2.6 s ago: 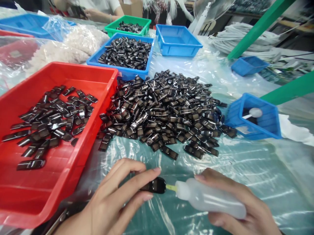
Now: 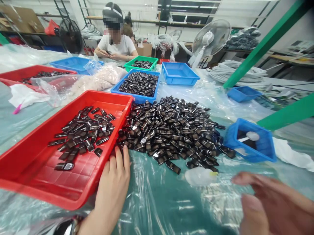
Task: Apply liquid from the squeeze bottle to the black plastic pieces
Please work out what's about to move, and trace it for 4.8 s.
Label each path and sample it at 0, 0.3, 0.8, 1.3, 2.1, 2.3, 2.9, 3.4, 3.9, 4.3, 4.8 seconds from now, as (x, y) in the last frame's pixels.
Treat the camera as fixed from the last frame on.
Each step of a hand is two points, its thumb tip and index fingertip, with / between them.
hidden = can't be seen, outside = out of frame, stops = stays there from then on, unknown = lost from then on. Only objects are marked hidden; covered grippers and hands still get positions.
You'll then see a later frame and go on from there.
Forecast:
translucent squeeze bottle with yellow nozzle: (200, 176) (200, 177) (200, 186) (200, 199) (201, 208) (200, 205) (199, 204) (202, 205) (202, 203) (202, 203) (213, 192)
glossy black plastic piece: hidden (148, 167) (142, 184) (150, 180) (158, 195) (158, 196) (158, 197) (160, 192) (159, 192) (159, 191) (149, 174)
left hand: (120, 165)/(125, 149) (140, 173)/(151, 156) (154, 180)/(156, 174) (147, 182)/(159, 176) (158, 198)/(168, 188) (159, 200)/(168, 189) (160, 202)/(167, 189) (158, 197)/(167, 182) (155, 196)/(165, 180) (156, 196)/(166, 181) (147, 180)/(155, 166)
right hand: (234, 183)/(247, 168) (196, 179)/(193, 168) (192, 191)/(189, 172) (192, 208)/(188, 182) (192, 223)/(187, 188) (192, 225)/(186, 186) (191, 222)/(184, 185) (195, 222)/(190, 187) (196, 218)/(188, 184) (196, 219)/(189, 185) (206, 197)/(204, 179)

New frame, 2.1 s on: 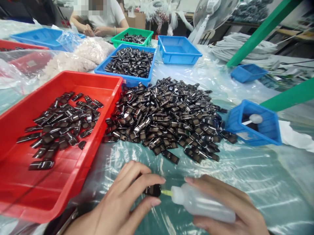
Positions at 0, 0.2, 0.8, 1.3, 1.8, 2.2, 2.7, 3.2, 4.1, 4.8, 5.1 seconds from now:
translucent squeeze bottle with yellow nozzle: (203, 203) (203, 202) (202, 202) (204, 200) (205, 199) (205, 198) (216, 184) (206, 171) stops
glossy black plastic piece: (153, 190) (153, 192) (153, 193) (155, 186) (155, 186) (154, 186) (142, 168) (138, 165) (151, 187) hidden hidden
left hand: (153, 195)/(164, 184) (154, 197)/(164, 185) (155, 199)/(164, 185) (153, 194)/(164, 176) (149, 193)/(161, 175) (150, 192)/(162, 176) (139, 175)/(149, 159) (137, 172)/(143, 155) (147, 190)/(161, 178) unknown
right hand: (192, 217)/(187, 181) (192, 221)/(187, 181) (190, 218)/(184, 180) (195, 216)/(189, 180) (196, 213)/(188, 178) (196, 214)/(189, 179) (206, 188)/(206, 169) unknown

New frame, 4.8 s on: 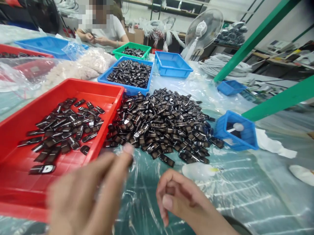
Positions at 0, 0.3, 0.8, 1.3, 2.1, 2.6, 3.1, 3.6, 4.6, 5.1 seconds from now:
translucent squeeze bottle with yellow nozzle: (199, 172) (199, 172) (199, 172) (197, 177) (194, 197) (193, 198) (193, 196) (193, 196) (197, 194) (200, 193)
glossy black plastic piece: hidden hidden hidden (137, 174) (148, 185) (153, 193) (153, 195) (152, 195) stops
glossy black plastic piece: hidden hidden (128, 151) (127, 158) stops
right hand: (162, 199)/(161, 196) (163, 208)/(161, 209) (213, 189)/(244, 174) (190, 181)/(189, 162) (180, 210)/(180, 181) (181, 214)/(180, 183) stops

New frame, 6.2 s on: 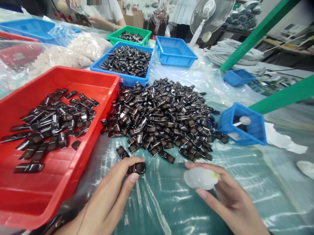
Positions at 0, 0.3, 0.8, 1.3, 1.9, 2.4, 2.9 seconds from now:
glossy black plastic piece: (137, 168) (142, 177) (143, 185) (142, 189) (147, 197) (150, 213) hidden
left hand: (134, 177)/(142, 160) (138, 185)/(148, 172) (140, 190)/(152, 177) (139, 194)/(155, 178) (141, 196)/(159, 194) (139, 215)/(158, 199) (112, 176)/(131, 153)

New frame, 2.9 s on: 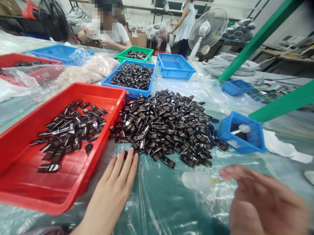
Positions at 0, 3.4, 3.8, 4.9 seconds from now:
translucent squeeze bottle with yellow nozzle: (198, 181) hidden hidden (192, 200)
glossy black plastic piece: (125, 155) (148, 198) (148, 194) (149, 193)
left hand: (118, 177)/(135, 157) (150, 202)/(158, 190) (149, 199)/(157, 183) (147, 199)/(158, 183)

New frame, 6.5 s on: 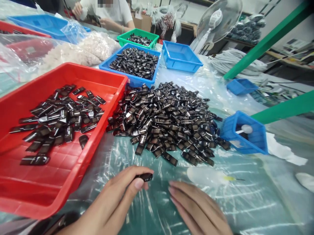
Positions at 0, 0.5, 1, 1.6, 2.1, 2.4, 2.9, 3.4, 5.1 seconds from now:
translucent squeeze bottle with yellow nozzle: (206, 176) (206, 176) (206, 176) (206, 176) (206, 176) (206, 176) (206, 176) (206, 176) (189, 175)
glossy black plastic piece: (144, 177) (142, 182) (148, 194) (151, 201) (150, 202) (149, 202) (149, 209) (148, 203) hidden
glossy black plastic piece: (140, 148) (140, 148) (140, 148) (140, 148) (140, 148) (140, 148) (140, 148) (140, 148) (143, 165)
left hand: (139, 184)/(151, 169) (140, 190)/(152, 173) (148, 202)/(161, 187) (147, 204)/(162, 203) (146, 203)/(161, 202) (148, 202)/(158, 204) (151, 211)/(157, 209) (146, 205)/(154, 206) (147, 162)/(148, 171)
right hand: (177, 200)/(162, 186) (164, 182)/(163, 186) (164, 187)/(164, 184) (166, 198)/(166, 195) (163, 202)/(162, 204) (166, 204)/(165, 206) (165, 208)/(166, 212) (162, 200)/(163, 206) (180, 179)/(180, 158)

